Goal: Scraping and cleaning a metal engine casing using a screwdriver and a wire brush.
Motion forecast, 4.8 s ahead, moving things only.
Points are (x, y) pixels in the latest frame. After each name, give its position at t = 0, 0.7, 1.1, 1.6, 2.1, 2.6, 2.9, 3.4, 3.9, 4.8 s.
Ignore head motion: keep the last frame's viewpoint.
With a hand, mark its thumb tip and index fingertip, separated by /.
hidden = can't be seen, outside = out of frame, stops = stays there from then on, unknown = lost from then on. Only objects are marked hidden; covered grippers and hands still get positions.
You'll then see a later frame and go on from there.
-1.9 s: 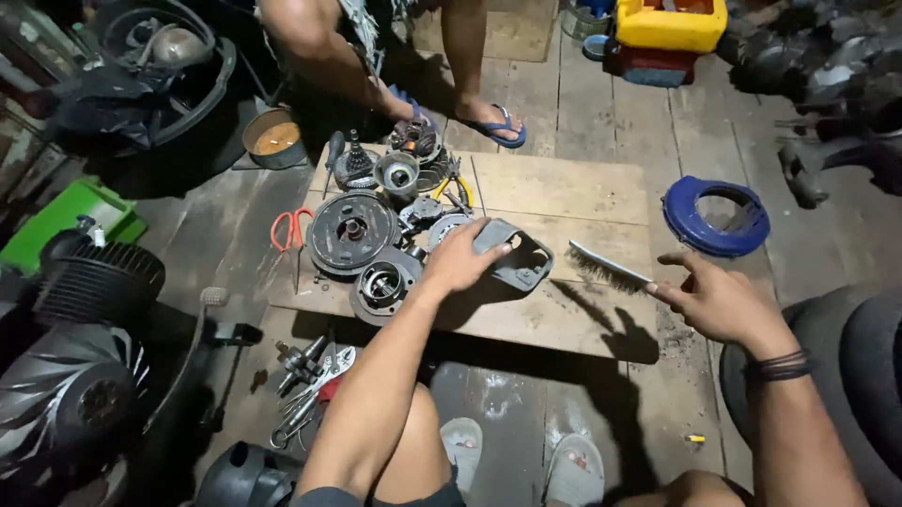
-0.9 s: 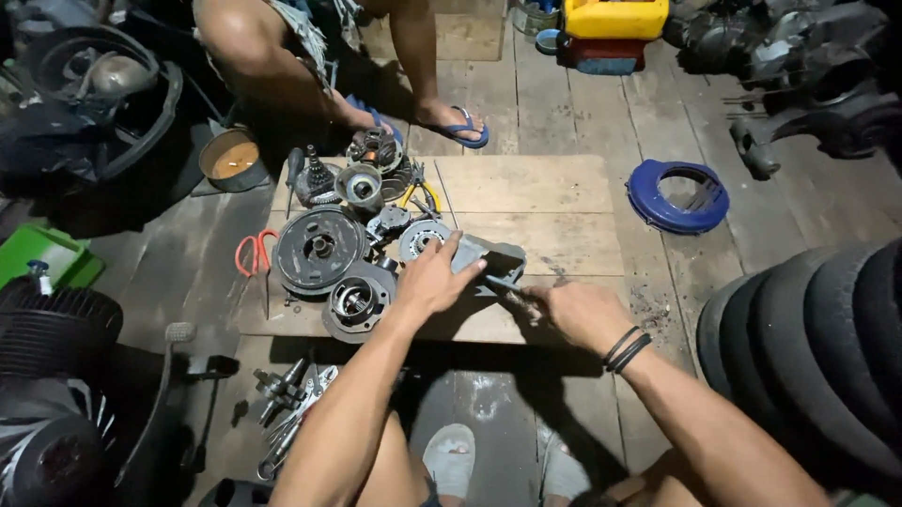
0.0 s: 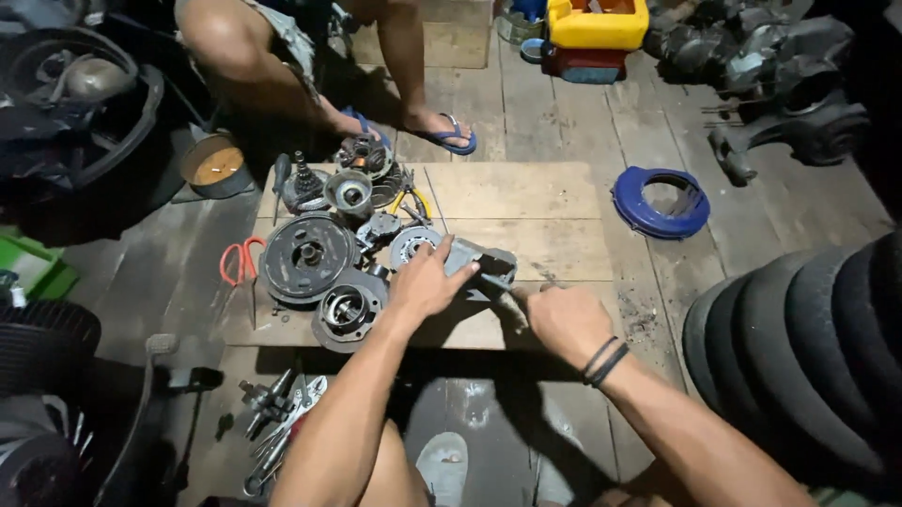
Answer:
right hand: (545, 313)/(544, 318) (551, 301)/(554, 311) (542, 309)/(539, 311) (542, 314)/(544, 323) (542, 308)/(529, 304) (545, 314)/(542, 316) (539, 315)/(539, 326) (553, 308)/(551, 321) (546, 317)/(533, 313) (546, 307)/(546, 309)

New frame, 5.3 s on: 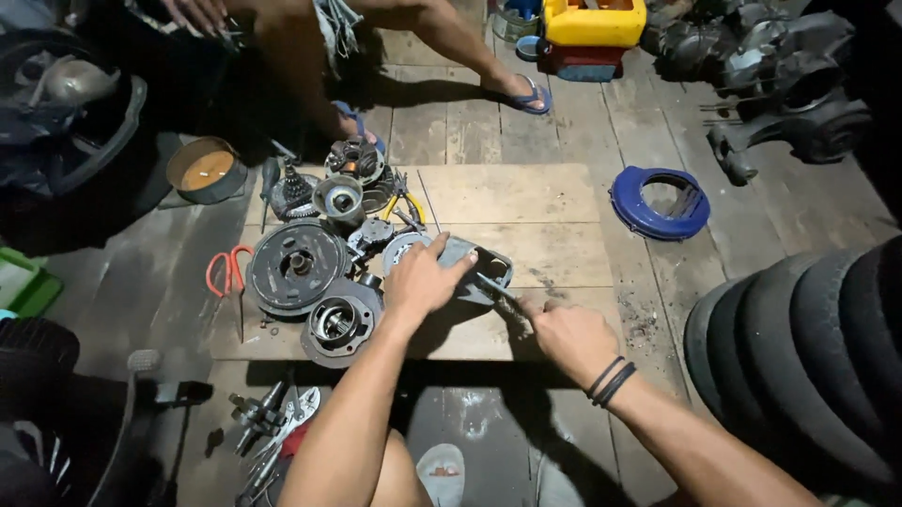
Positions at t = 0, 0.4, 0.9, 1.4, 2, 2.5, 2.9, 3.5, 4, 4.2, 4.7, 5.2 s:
wire brush with red handle: (514, 300) (504, 299) (512, 297) (511, 292) (512, 295) (513, 298) (519, 297) (588, 293) (597, 258) (591, 237) (587, 237) (614, 263)
left hand: (472, 258)/(444, 239) (469, 260)/(438, 243) (468, 257)/(438, 240) (463, 257)/(433, 243) (465, 259)/(436, 242) (471, 262)/(444, 243) (472, 260)/(444, 241) (452, 252)/(425, 241) (464, 249)/(443, 250) (466, 261)/(448, 267) (466, 268)/(441, 274) (465, 262)/(440, 254)
right hand: (545, 317)/(533, 312) (529, 313)/(518, 307) (541, 310)/(535, 312) (544, 297)/(538, 303) (547, 303)/(555, 319) (543, 302)/(546, 317) (551, 312)/(559, 323) (624, 316)/(613, 297) (625, 291)/(623, 267) (613, 273)/(626, 252) (604, 262)/(621, 241) (638, 294)/(643, 273)

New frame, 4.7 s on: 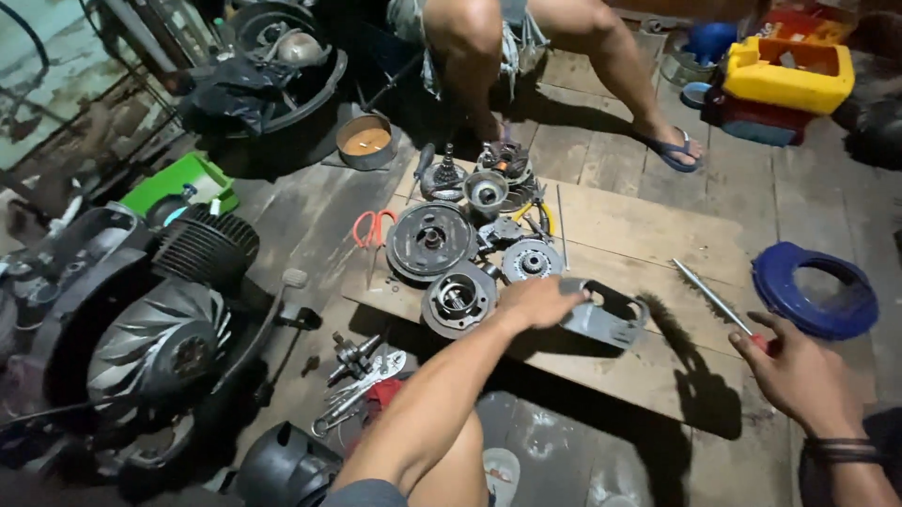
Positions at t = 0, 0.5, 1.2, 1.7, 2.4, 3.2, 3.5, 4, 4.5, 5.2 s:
wire brush with red handle: (723, 307) (750, 343) (748, 343) (737, 335) (720, 330) (736, 311) (745, 318) (643, 386) (634, 366) (631, 368)
left hand: (585, 295)/(553, 293) (590, 289)/(561, 274) (601, 298)/(571, 276) (609, 303)/(585, 276) (609, 307)/(580, 281) (607, 309)/(577, 278) (600, 309)/(571, 280) (613, 313)/(586, 290) (608, 311)/(577, 289) (604, 312)/(576, 290)
right hand: (737, 339)/(762, 324) (771, 385)/(782, 365) (774, 381)/(777, 363) (761, 371)/(787, 371) (757, 385)/(763, 345) (760, 358)/(775, 326) (778, 369)/(785, 344) (679, 416)/(662, 397) (678, 404)/(651, 382) (674, 402)/(647, 381)

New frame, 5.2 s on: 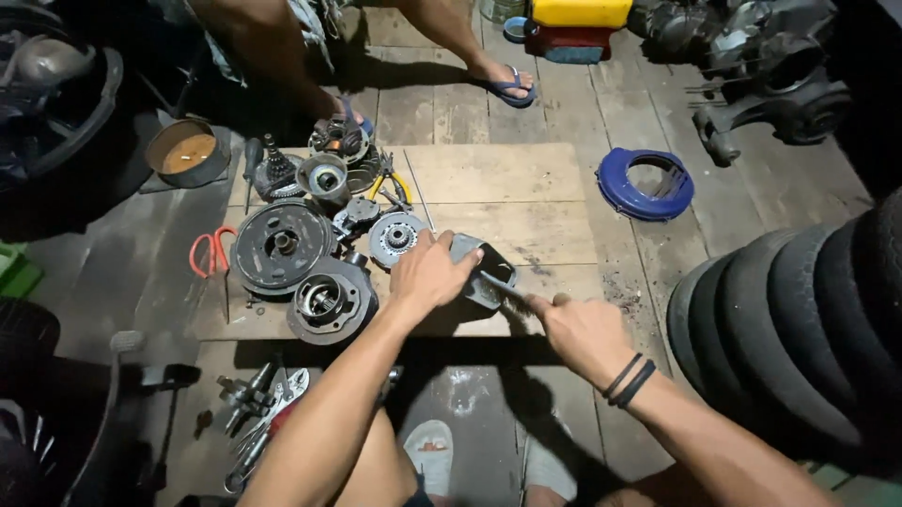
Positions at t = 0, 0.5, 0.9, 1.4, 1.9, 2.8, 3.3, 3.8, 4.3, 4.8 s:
wire brush with red handle: (517, 296) (523, 292) (519, 302) (519, 297) (529, 302) (521, 294) (521, 295) (513, 289) (618, 263) (553, 290)
left hand: (477, 252)/(450, 238) (462, 244)/(436, 238) (469, 246)/(440, 239) (468, 246)/(439, 238) (466, 247)/(437, 238) (470, 245)/(441, 238) (471, 245)/(440, 237) (472, 244)/(440, 236) (454, 246)/(427, 236) (472, 240)/(445, 237)
right hand: (558, 313)/(535, 302) (575, 318)/(545, 302) (564, 329)/(536, 311) (560, 319)/(539, 306) (581, 326)/(551, 309) (564, 318)/(544, 306) (560, 312)/(540, 307) (548, 309)/(532, 304) (656, 293)/(643, 267) (588, 311)/(574, 297)

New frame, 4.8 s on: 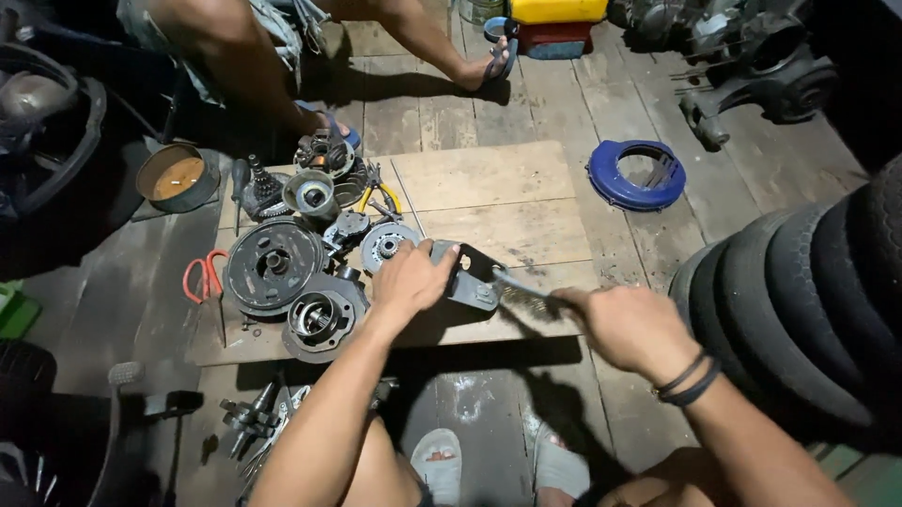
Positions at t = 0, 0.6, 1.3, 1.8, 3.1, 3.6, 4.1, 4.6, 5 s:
grey metal engine casing: (467, 276) (467, 275) (450, 222) (458, 212) (465, 283) (463, 285) (470, 285) stops
wire brush with red handle: (538, 292) (504, 286) (641, 198) (631, 218) (568, 266) (498, 281) (495, 293) (498, 290) (505, 290)
left hand: (455, 248)/(429, 247) (461, 251)/(435, 248) (415, 210)/(405, 212) (411, 207)/(405, 199) (446, 259)/(422, 250) (443, 262)/(431, 252) (450, 262)/(440, 253) stops
right hand: (574, 310)/(560, 297) (527, 295)/(537, 306) (654, 249)/(666, 223) (647, 255)/(672, 239) (619, 280)/(619, 274) (537, 291)/(539, 282) (525, 296)/(534, 300) (529, 292)/(543, 299) (540, 294)/(546, 293)

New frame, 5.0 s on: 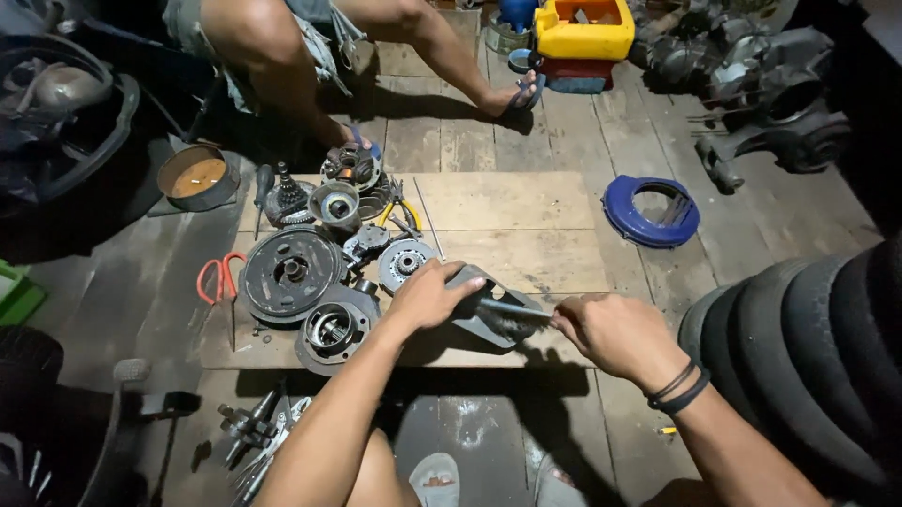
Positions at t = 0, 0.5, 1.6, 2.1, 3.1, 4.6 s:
wire brush with red handle: (527, 313) (521, 306) (513, 323) (513, 324) (510, 311) (503, 329)
left hand: (480, 280)/(460, 268) (473, 276)/(455, 267) (469, 279)/(450, 270) (470, 282)/(452, 270) (445, 266)/(450, 278) (461, 271)/(459, 273)
right hand: (564, 321)/(568, 319) (553, 315)/(556, 306) (545, 337)/(546, 329) (543, 335)/(547, 334) (542, 319)/(553, 325) (536, 344)/(540, 334)

